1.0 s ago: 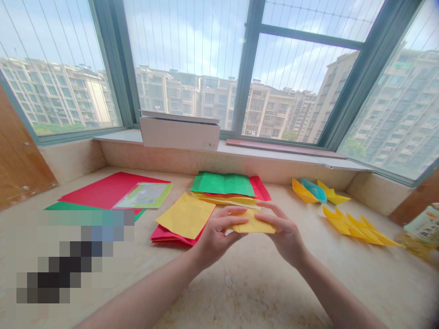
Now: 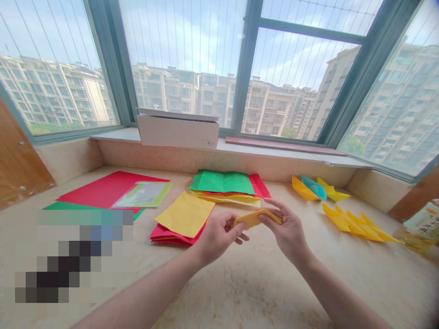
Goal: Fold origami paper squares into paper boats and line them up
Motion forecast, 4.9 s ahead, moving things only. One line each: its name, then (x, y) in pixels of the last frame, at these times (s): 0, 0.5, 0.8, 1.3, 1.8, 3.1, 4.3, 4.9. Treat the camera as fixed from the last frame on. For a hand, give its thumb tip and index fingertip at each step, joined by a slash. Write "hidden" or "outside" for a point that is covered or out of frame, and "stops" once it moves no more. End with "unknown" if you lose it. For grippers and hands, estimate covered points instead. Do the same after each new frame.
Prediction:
yellow folded paper boat: (254, 219) (251, 221) (252, 219) (253, 213) (247, 219) (244, 218) (243, 221) (244, 215)
left hand: (249, 225)/(248, 225) (249, 226)/(251, 230) (246, 220)/(249, 229) (243, 218)/(243, 226) (240, 217)/(240, 226) (232, 217)/(231, 226) (232, 223)/(231, 232) (235, 215)/(231, 227)
right hand: (259, 217)/(263, 202) (267, 213)/(260, 206) (272, 208)/(261, 203) (272, 203)/(265, 206) (264, 209)/(257, 214) (257, 212)/(251, 222) (254, 215)/(250, 225) (260, 210)/(254, 217)

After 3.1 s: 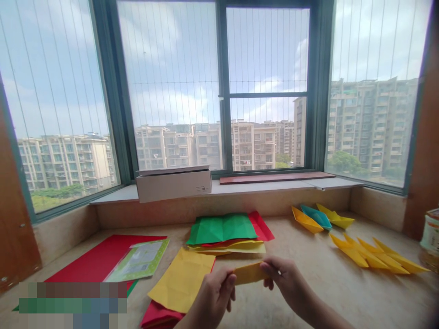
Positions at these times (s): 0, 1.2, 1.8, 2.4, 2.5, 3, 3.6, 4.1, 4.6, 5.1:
yellow folded paper boat: (250, 273) (249, 278) (249, 268) (247, 278) (248, 280) (248, 269) (248, 277) (250, 277) (253, 293) (257, 303)
left hand: (236, 275)/(238, 287) (238, 282)/(238, 296) (238, 271)/(237, 289) (248, 288)/(246, 263) (253, 295)/(251, 267) (248, 275)/(247, 260) (250, 275)/(250, 265) (251, 283)/(257, 270) (252, 288)/(253, 307) (252, 295)/(255, 316)
right hand: (261, 263)/(259, 277) (259, 266)/(259, 282) (264, 259)/(261, 269) (261, 263)/(260, 270) (261, 262)/(258, 267) (258, 272)/(257, 249) (258, 277)/(254, 274) (261, 278)/(256, 275) (258, 290)/(256, 283) (258, 295)/(257, 295)

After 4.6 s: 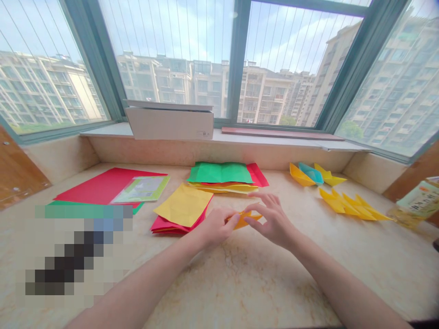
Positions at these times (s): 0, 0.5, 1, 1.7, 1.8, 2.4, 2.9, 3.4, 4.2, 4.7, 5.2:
left hand: (243, 216)/(241, 227) (242, 220)/(242, 233) (241, 221)/(239, 233) (241, 222)/(239, 233) (241, 223)/(239, 233) (242, 224)/(247, 216) (236, 222)/(241, 220) (239, 223)/(245, 222) (239, 223)/(246, 223) (240, 222)/(246, 226) (234, 217)/(236, 219)
right hand: (248, 218)/(246, 214) (246, 221)/(245, 221) (246, 220)/(245, 221) (246, 222)/(247, 224) (245, 223)/(247, 224) (245, 220)/(245, 222) (245, 222)/(244, 224) (243, 223)/(244, 225) (243, 227)/(241, 225) (243, 224)/(240, 225) (246, 218)/(246, 221)

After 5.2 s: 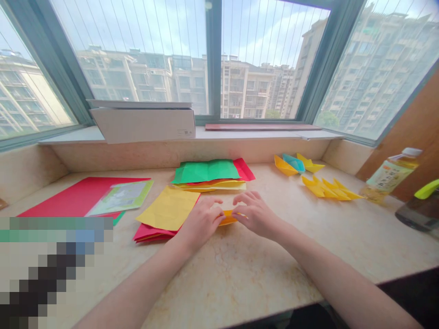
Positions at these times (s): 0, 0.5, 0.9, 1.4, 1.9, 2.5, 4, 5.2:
yellow folded paper boat: (228, 218) (227, 216) (228, 216) (231, 219) (235, 199) (239, 202) (239, 206) (237, 208)
left hand: (222, 215)/(224, 217) (221, 217)/(221, 219) (217, 215)/(219, 220) (223, 216)/(225, 217) (225, 205)/(227, 200) (232, 213)/(232, 204) (229, 208)/(236, 205) (231, 213)/(225, 226)
right hand: (234, 214)/(234, 217) (234, 214)/(235, 218) (236, 213)/(238, 218) (233, 218)/(236, 223) (234, 201)/(229, 203) (234, 207)/(229, 203) (236, 210)/(230, 209) (240, 203)/(241, 209)

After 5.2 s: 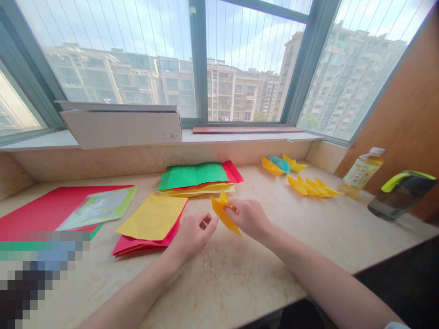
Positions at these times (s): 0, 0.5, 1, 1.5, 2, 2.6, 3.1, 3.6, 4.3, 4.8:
yellow folded paper boat: (225, 213) (232, 216) (231, 219) (231, 214) (283, 180) (283, 187) stops
creased yellow paper square: (153, 217) (153, 217) (153, 217) (153, 217) (153, 217) (153, 217) (153, 217) (155, 225) (162, 217) (165, 212)
left hand: (219, 219)/(213, 232) (216, 219)/(206, 235) (208, 213)/(201, 227) (211, 213)/(204, 227) (210, 213)/(203, 226) (205, 210)/(198, 222) (171, 215)/(163, 221) (166, 235)/(162, 245) (179, 224)/(172, 222) (183, 215)/(175, 223)
right hand: (228, 208)/(230, 214) (236, 195)/(236, 193) (233, 209)/(230, 209) (237, 232)/(233, 226) (287, 192)/(283, 194) (289, 192)/(286, 193) (285, 195)/(281, 188) (279, 198)/(274, 190) (270, 203)/(262, 199) (238, 190)/(233, 192)

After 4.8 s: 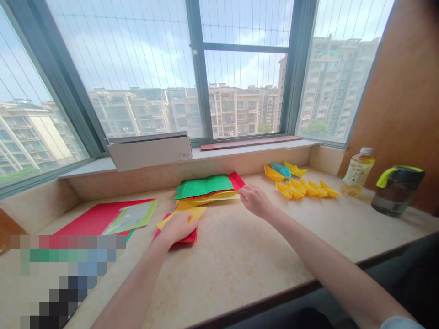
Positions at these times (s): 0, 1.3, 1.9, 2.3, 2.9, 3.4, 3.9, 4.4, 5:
creased yellow paper square: (183, 216) (221, 209) (220, 212) (220, 221) (217, 220) (214, 221) (219, 227) stops
left hand: (197, 219)/(191, 227) (206, 212)/(201, 198) (208, 211)/(213, 209) (208, 211)/(212, 212) (203, 206)/(211, 210) (207, 210)/(205, 210) (212, 215)/(212, 216) (210, 213)/(209, 213) (210, 212)/(209, 218)
right hand: (243, 195)/(239, 197) (231, 201)/(227, 203) (228, 209)/(224, 205) (228, 219)/(222, 211) (230, 219)/(221, 217) (234, 219)/(221, 203) (225, 218)/(227, 229) (228, 214)/(228, 223) (228, 214)/(233, 225)

